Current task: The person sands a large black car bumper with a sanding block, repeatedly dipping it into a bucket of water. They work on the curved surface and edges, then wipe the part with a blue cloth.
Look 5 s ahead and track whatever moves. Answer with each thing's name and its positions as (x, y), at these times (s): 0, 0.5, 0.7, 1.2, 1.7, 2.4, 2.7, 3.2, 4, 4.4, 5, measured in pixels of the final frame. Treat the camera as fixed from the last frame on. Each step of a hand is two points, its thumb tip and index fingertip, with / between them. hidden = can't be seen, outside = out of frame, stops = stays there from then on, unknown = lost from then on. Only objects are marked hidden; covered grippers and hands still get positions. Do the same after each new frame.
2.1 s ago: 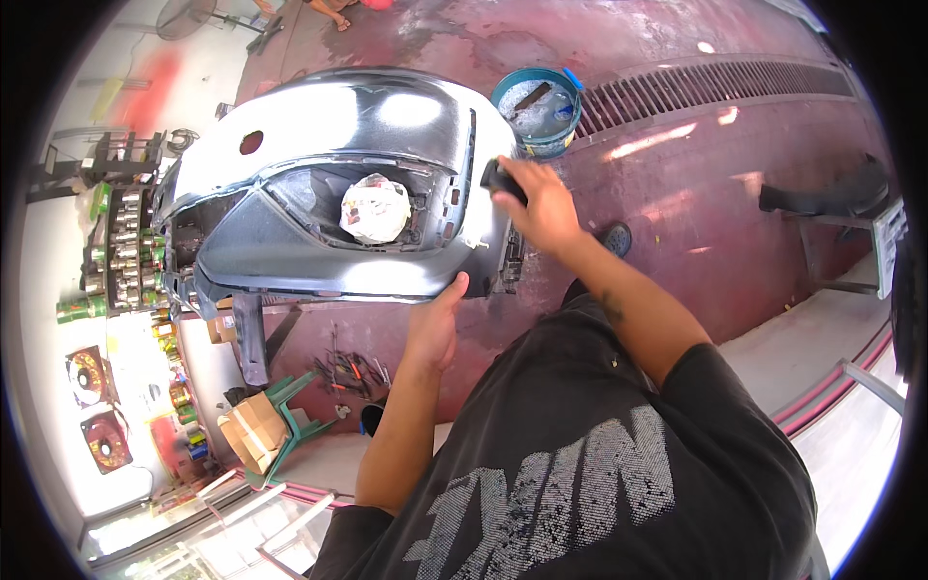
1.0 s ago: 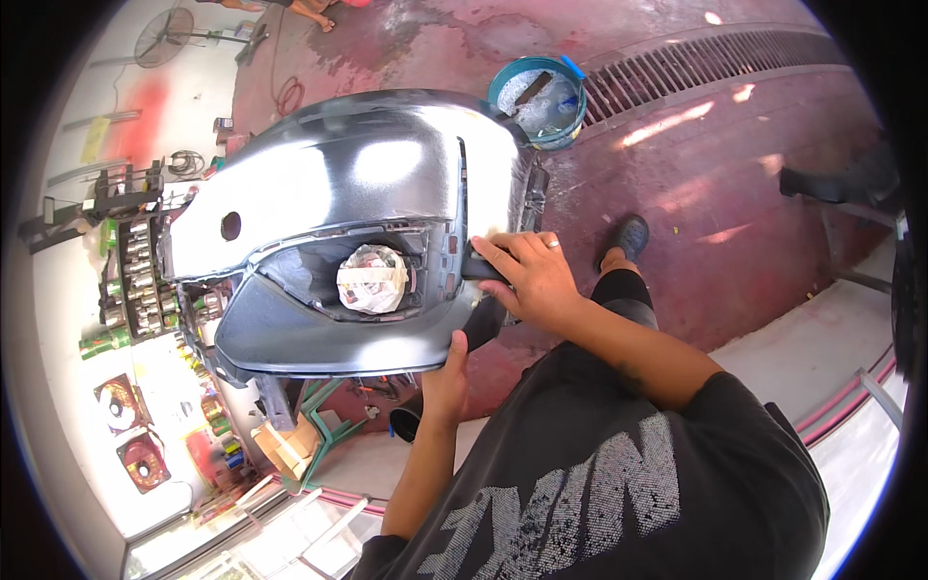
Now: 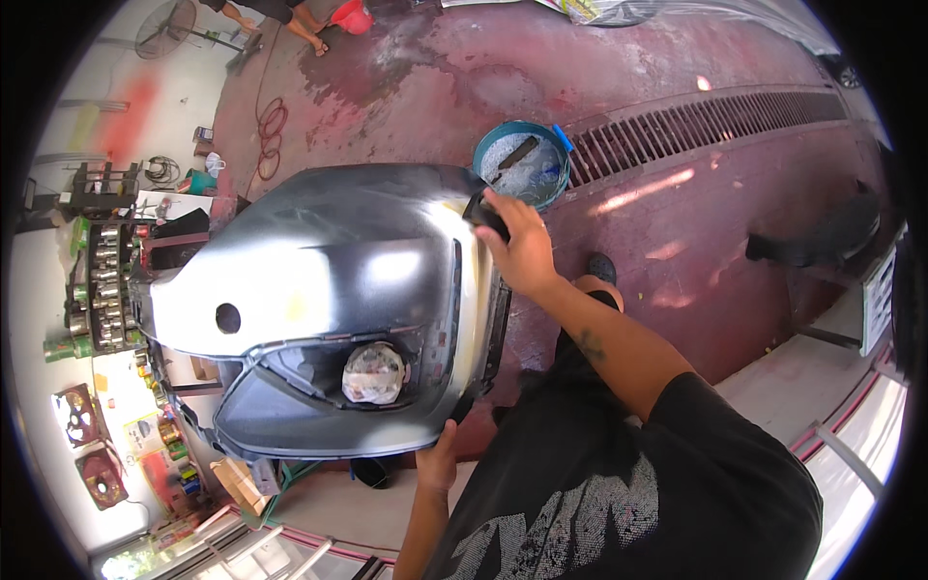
black car bumper: (341, 297) (371, 381) (389, 401) (360, 350) (341, 300) (344, 302) (343, 306) (345, 315) stops
black sanding block: (486, 216) (536, 199) (534, 190) (526, 162) (466, 244) (476, 216) (477, 219) (484, 262) (482, 287) (475, 270) (480, 310)
left hand: (453, 423)/(439, 405) (467, 466)/(443, 480) (506, 463)/(471, 489) (478, 453)/(447, 445) (463, 400)/(448, 391) (467, 404)/(451, 391) (468, 406)/(452, 398) (466, 407)/(462, 400) (462, 411)/(452, 401) stops
right hand: (482, 232)/(490, 193) (539, 207)/(547, 192) (537, 207)/(545, 199) (523, 149)/(524, 155) (455, 265)/(473, 223) (464, 228)/(487, 199) (468, 234)/(484, 201) (476, 277)/(490, 243) (477, 305)/(486, 267) (468, 291)/(477, 249) (476, 316)/(485, 275)

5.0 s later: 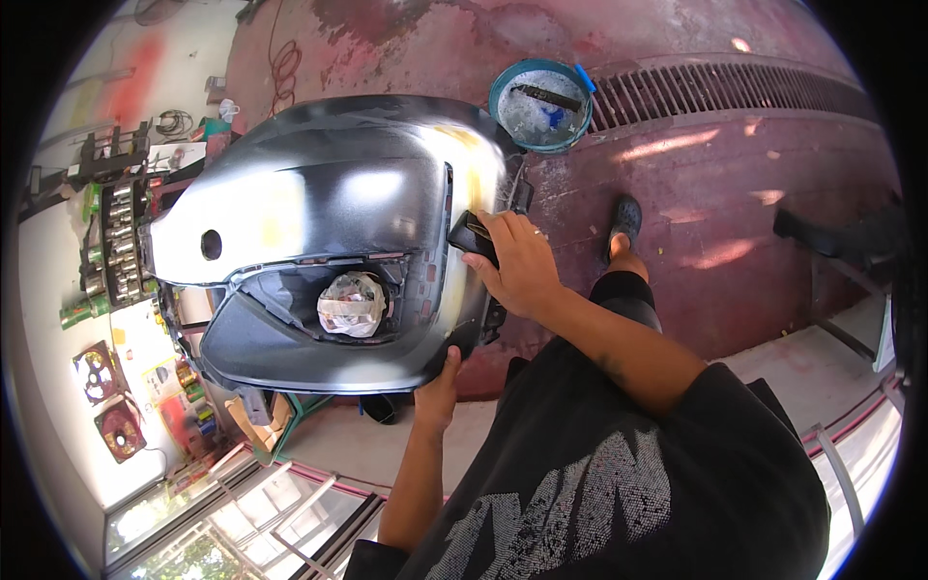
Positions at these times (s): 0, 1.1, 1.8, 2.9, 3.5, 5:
black car bumper: (334, 244) (339, 240) (346, 231) (353, 228) stops
black sanding block: (473, 238) (511, 205) (522, 154) (471, 173) (469, 253) (479, 133)
right hand: (468, 244)/(481, 200) (528, 218)/(460, 168) (519, 170)/(494, 113) (465, 198)/(474, 153) (472, 264)/(475, 225) (476, 151)/(481, 108)

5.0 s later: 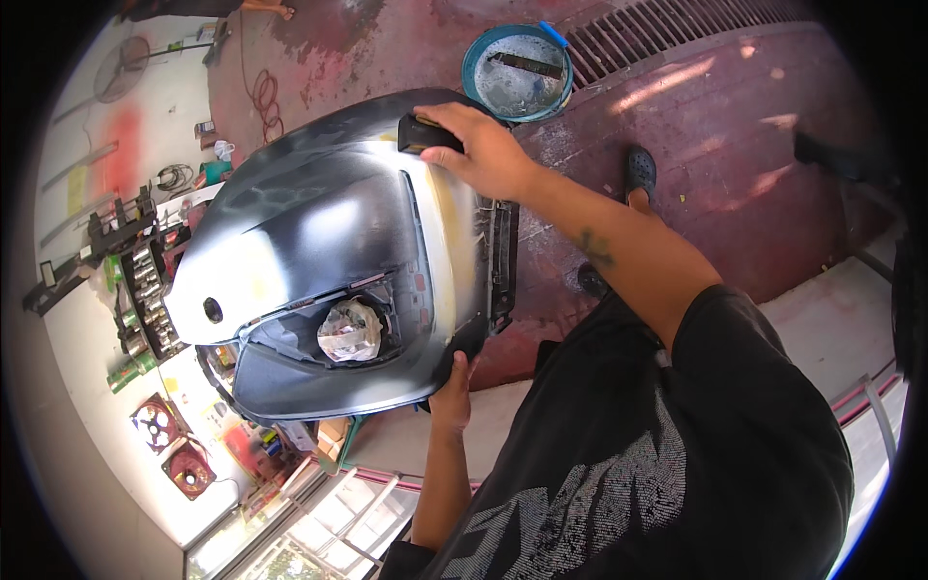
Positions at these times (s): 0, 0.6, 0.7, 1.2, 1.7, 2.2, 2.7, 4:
black sanding block: (426, 136) (494, 249) (501, 283) (489, 185) (442, 244) (413, 154) (431, 181) (445, 269)
right hand: (429, 156)/(421, 110) (509, 254)/(433, 229) (516, 285)/(444, 261) (482, 205)/(492, 146) (446, 268)/(440, 222) (417, 177)/(412, 129) (433, 207)/(432, 162) (454, 289)/(441, 247)

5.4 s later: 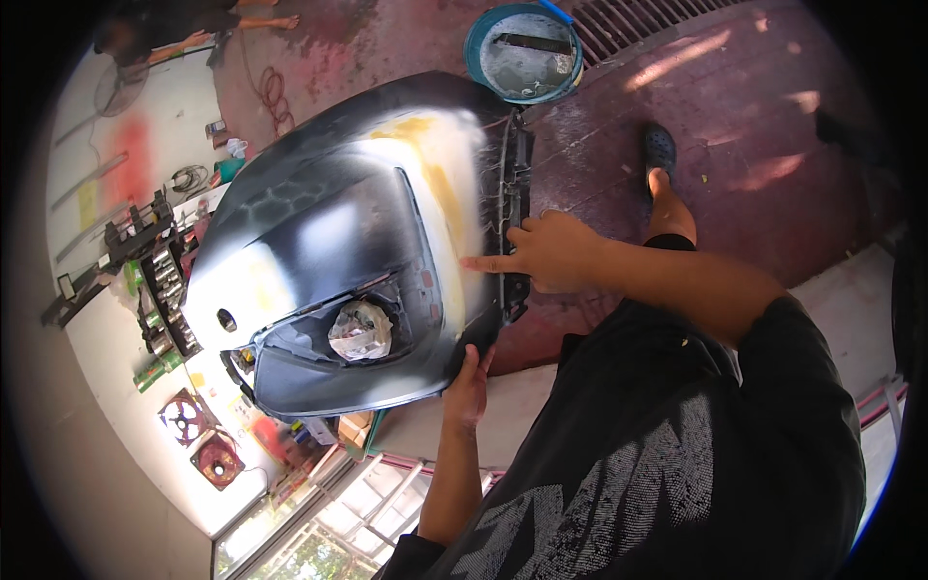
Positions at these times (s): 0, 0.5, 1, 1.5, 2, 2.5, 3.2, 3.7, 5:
black car bumper: (360, 246) (347, 236) (353, 243) (359, 242) (353, 240) (360, 252) (365, 258) (374, 268) (391, 262)
black sanding block: (518, 281) (419, 149) (447, 183) (470, 251) (433, 169) (421, 160) (463, 178) (490, 196) (565, 46)
left hand: (472, 346)/(466, 326) (487, 319)/(484, 313) (485, 322)/(488, 312) (474, 332)/(477, 318) (471, 334)/(472, 316) (484, 342)/(475, 324) (492, 341)/(476, 326) (493, 345)/(485, 332) (547, 289)/(565, 284)
right hand: (540, 275)/(468, 264) (432, 178)/(399, 134) (449, 215)/(426, 173) (468, 261)/(462, 216) (435, 189)/(432, 140) (430, 183)/(407, 139) (472, 180)/(389, 136) (488, 189)/(403, 152) (537, 30)/(551, 31)

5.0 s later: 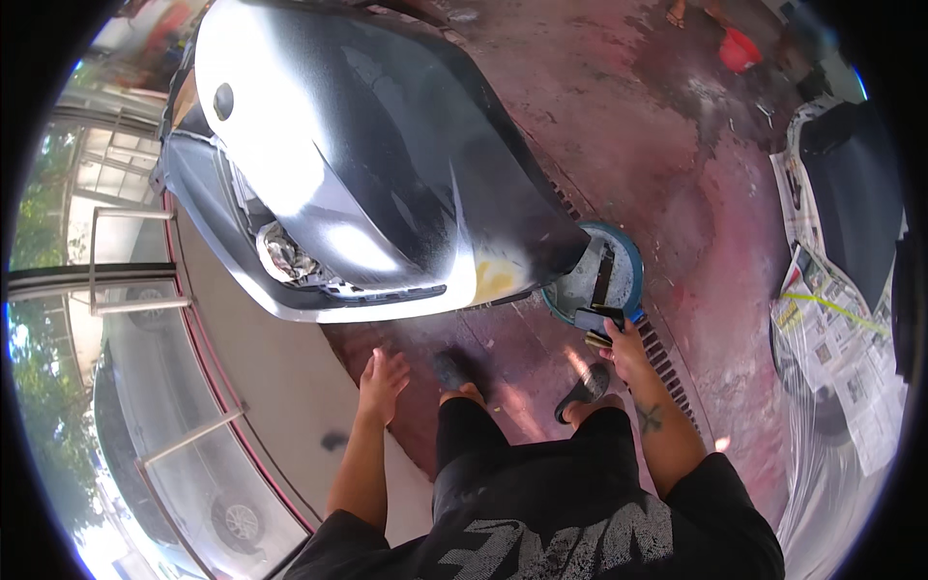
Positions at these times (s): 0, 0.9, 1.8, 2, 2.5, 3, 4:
black car bumper: (362, 174) (383, 143) (363, 148) (363, 148) (362, 147) (360, 148) (370, 139)
black sanding block: (597, 320) (592, 253) (580, 279) stops
small black sandpaper sheet: (597, 341) hidden (560, 235) (483, 253) (472, 226) (489, 261) (590, 262)
left hand: (375, 350)/(384, 347) (470, 301)/(477, 270) (473, 287)/(472, 279) stops
right hand: (609, 315)/(610, 320) (598, 277)/(599, 263) (565, 257)/(550, 223) (491, 262)/(472, 233) (489, 240)/(469, 214) (501, 270)/(480, 254) (595, 260)/(592, 251)

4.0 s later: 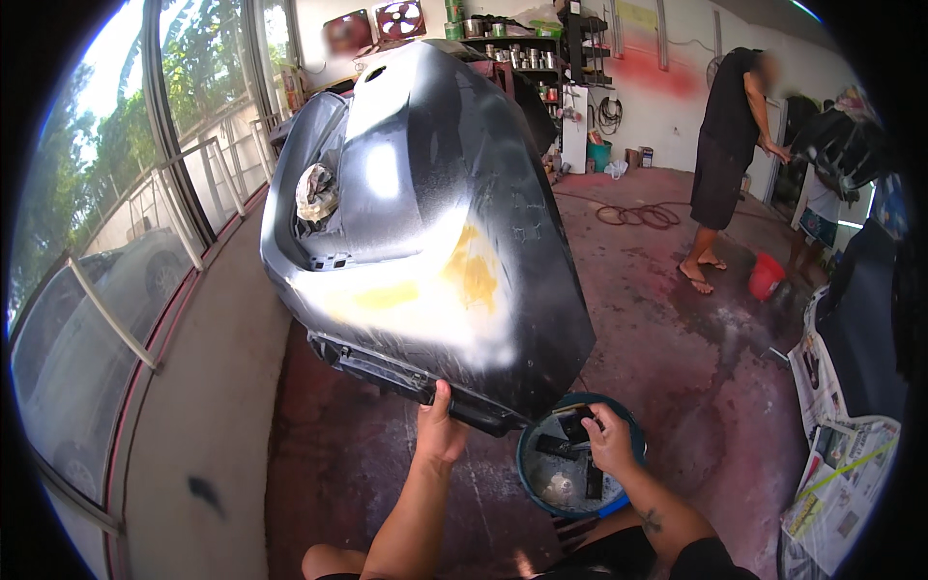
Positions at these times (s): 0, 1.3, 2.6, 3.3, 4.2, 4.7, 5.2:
small black sandpaper sheet: (577, 423) (615, 336) (469, 269) (470, 283) (479, 201) (490, 229) (481, 267)
right hand: (584, 421)/(584, 412) (629, 343)/(609, 339) (465, 298)/(472, 245) (471, 297)/(451, 262) (492, 226)/(467, 188) (502, 248)/(473, 223) (503, 284)/(460, 266)

